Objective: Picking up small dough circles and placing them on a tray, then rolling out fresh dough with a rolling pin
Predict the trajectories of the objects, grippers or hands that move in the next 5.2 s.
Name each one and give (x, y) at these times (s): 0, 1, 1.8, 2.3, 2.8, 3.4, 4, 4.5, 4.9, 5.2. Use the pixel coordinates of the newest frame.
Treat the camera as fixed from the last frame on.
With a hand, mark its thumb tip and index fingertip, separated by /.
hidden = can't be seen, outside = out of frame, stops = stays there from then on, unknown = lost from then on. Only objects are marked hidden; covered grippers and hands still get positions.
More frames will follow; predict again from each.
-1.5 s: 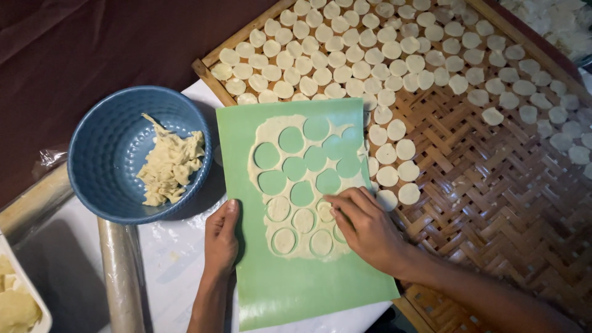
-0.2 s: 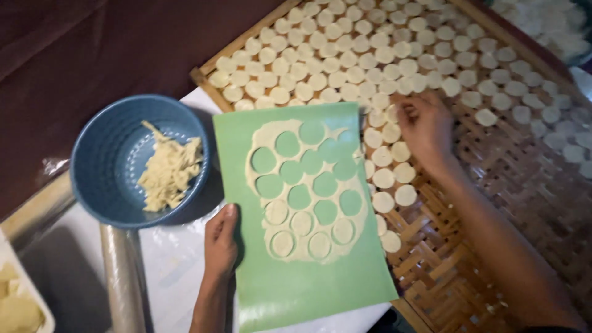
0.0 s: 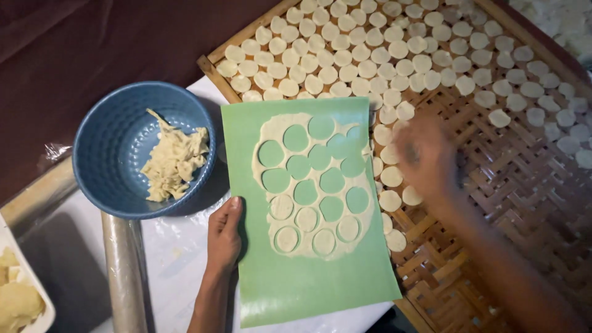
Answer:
small dough circle: (348, 228) (348, 227) (351, 227) (424, 114) (416, 80) (418, 94) stops
small dough circle: (324, 241) (324, 241) (324, 241) (324, 241) (324, 241) (324, 245) (324, 246) (327, 242) (420, 137) (419, 125)
left hand: (235, 199)/(249, 212) (238, 202)/(255, 200) (239, 202)/(254, 206) (236, 198)/(252, 199) (234, 199)/(249, 197) (238, 203)/(251, 216) (239, 205)/(256, 205) (239, 204)/(252, 212) (235, 200)/(250, 201) (235, 199)/(250, 207)
right hand: (393, 133)/(400, 130) (351, 238)/(354, 230) (352, 241)/(348, 224) (425, 118)/(426, 112) (409, 93)/(420, 79) (330, 237)/(327, 237) (331, 247)/(331, 244) (329, 250)/(329, 245) (426, 137)/(428, 128) (422, 123)/(428, 118)

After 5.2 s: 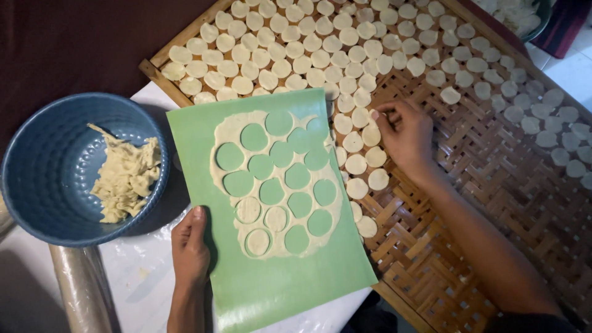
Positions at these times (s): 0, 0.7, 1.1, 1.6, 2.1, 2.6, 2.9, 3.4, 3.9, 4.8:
green plastic mat: (269, 208) (277, 209) (279, 211) (280, 213) (275, 210) (271, 209) (273, 209) (281, 208) (283, 208) (272, 204)
small dough circle: (276, 218) (273, 226) (272, 229) (275, 229) (308, 194) (383, 102) stops
small dough circle: (258, 242) (258, 242) (258, 242) (258, 242) (258, 242) (258, 242) (258, 242) (258, 250) (259, 247) (390, 79)
left hand: (199, 212)/(216, 218) (204, 214)/(219, 228) (205, 214)/(221, 227) (203, 211)/(218, 225) (205, 212)/(223, 212) (200, 211)/(218, 207) (202, 215)/(217, 216) (209, 213)/(222, 228) (211, 211)/(223, 223) (202, 209)/(218, 202)
right hand: (377, 115)/(382, 110) (286, 223)/(274, 218) (272, 228)/(275, 219) (276, 220)/(279, 223) (317, 194)/(313, 190) (387, 101)/(386, 92) (389, 95)/(392, 87) (269, 244)/(256, 239) (260, 246)/(264, 239) (391, 80)/(392, 73)

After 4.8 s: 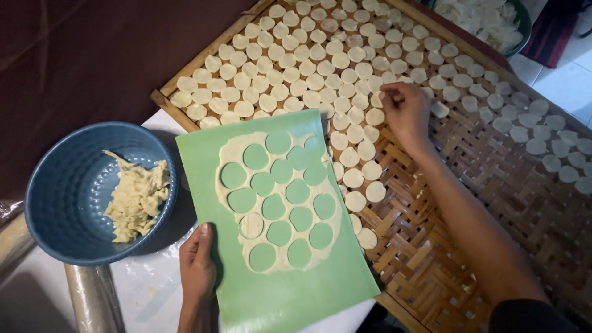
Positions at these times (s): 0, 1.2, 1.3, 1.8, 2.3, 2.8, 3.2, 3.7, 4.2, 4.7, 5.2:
green plastic mat: (274, 222) (285, 221) (285, 222) (281, 225) (279, 226) (271, 217) (270, 218) (272, 218) (266, 225) outside outside
small dough circle: (252, 226) (253, 232) (252, 233) (250, 235) (246, 233) (298, 166) (394, 93) (393, 91) hidden hidden hidden
left hand: (205, 229)/(221, 222) (211, 226)/(227, 238) (211, 226)/(227, 238) (207, 228)/(224, 241) (208, 226)/(222, 241) (202, 225)/(220, 220) (201, 225)/(218, 220) (202, 222)/(217, 222) (174, 240)/(195, 252) outside outside
right hand: (384, 97)/(384, 90) (252, 224)/(252, 222) (251, 222)/(248, 224) (252, 229)/(251, 231) (241, 231)/(244, 228) (303, 168)/(297, 157) (399, 89)/(400, 85) (398, 93)/(403, 91) (340, 146)/(342, 140) (271, 280)/(271, 252) (268, 302)/(255, 272)

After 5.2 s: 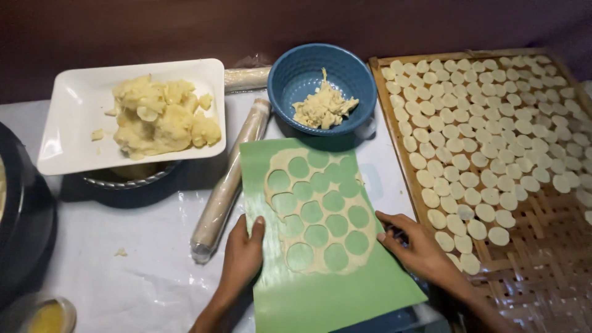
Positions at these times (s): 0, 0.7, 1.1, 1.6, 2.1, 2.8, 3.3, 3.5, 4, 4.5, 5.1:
green plastic mat: (319, 233) (297, 240) (319, 256) (317, 247) (281, 206) (281, 201) (282, 204) (281, 200) (284, 201) (282, 192) (273, 193)
dough sheet: (320, 211) (320, 211) (320, 211) (320, 211) (320, 211) (288, 194) (284, 206) (292, 210) (292, 210) (291, 211) (271, 206)
small translucent round cutter: (366, 129) (366, 129) (366, 129) (372, 144) (379, 163) (334, 194) (306, 193) (346, 150) (366, 168) (321, 205) (277, 226)
left hand: (260, 222)/(262, 222) (279, 216)/(282, 168) (197, 281)/(202, 303) (249, 287)/(240, 262) (219, 210)/(205, 192) (233, 229)/(225, 226) (234, 230)/(226, 229) (236, 228)/(226, 224) (238, 229)/(228, 228) (238, 227)/(229, 222) (235, 224)/(224, 217)
right hand: (380, 239)/(378, 216) (361, 296)/(369, 293) (371, 322)/(372, 319) (363, 138)/(364, 116) (375, 177)/(382, 149) (332, 206)/(338, 184) (305, 205)/(308, 183) (343, 153)/(360, 150) (366, 177)/(371, 159) (322, 211)/(326, 198) (280, 238)/(288, 215)

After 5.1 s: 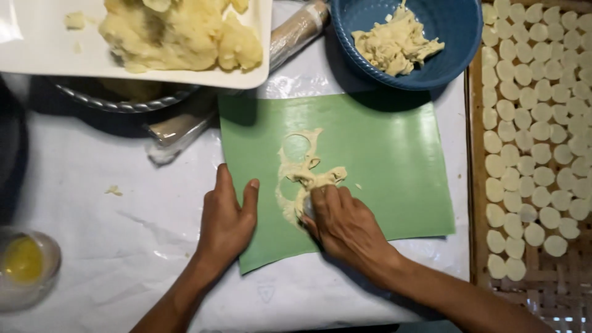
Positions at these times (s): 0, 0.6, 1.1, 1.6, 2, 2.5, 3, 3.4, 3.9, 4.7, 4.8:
green plastic mat: (335, 176) (341, 171) (361, 187) (353, 189) (348, 205) stops
dough sheet: (305, 178) (305, 174) (325, 175) (330, 162) (330, 162) (313, 161) (385, 184) (349, 194) (350, 188) stops
plastic-wrapped rolling pin: (273, 53) (273, 53) (273, 53) (273, 53) (273, 53) (242, 99) (225, 150) (281, 164) (327, 160) (335, 145) (347, 162)
small translucent round cutter: (310, 205) (286, 202) (305, 202) (313, 208) (397, 142) (428, 103) stops
left hand: (253, 188)/(241, 175) (250, 183)/(247, 179) (264, 186)/(261, 191) (260, 187)/(257, 186) (253, 177)/(235, 163) (211, 156)/(185, 136) (196, 239)/(161, 210) (224, 249)/(200, 215) (264, 215)/(251, 184) (267, 172)/(259, 145) (273, 189)/(272, 155)
right hand: (303, 214)/(318, 190) (281, 205)/(302, 190) (294, 212)/(320, 191) (304, 217)/(327, 196) (390, 148)/(409, 125) (326, 176)/(327, 143) (394, 195)/(400, 162) (340, 226)/(366, 168) (414, 184)/(414, 158) (406, 164)/(417, 144) (454, 163)/(462, 137)

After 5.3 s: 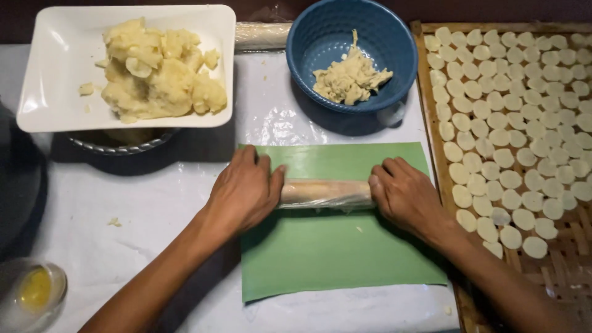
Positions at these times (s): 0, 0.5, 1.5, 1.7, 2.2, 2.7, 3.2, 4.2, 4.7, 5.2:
plastic-wrapped rolling pin: (324, 193) (330, 197) (331, 194) (331, 168) (330, 184) (331, 201) (324, 211) (333, 235) (333, 205) (320, 221)
left hand: (284, 172)/(264, 173) (287, 180)/(285, 149) (297, 183)/(288, 150) (298, 131)/(278, 99) (300, 171)/(289, 138) (299, 142)/(282, 116) (299, 174)/(280, 144) (306, 246)/(294, 210) (307, 180)/(285, 144) (300, 234)/(304, 204)
right hand: (370, 178)/(379, 181) (367, 198)/(381, 161) (371, 189)/(379, 159) (377, 139)/(377, 122) (367, 181)/(382, 146) (382, 143)/(388, 129) (363, 176)/(379, 144) (374, 244)/(389, 209) (369, 181)/(386, 143) (376, 195)/(383, 169)

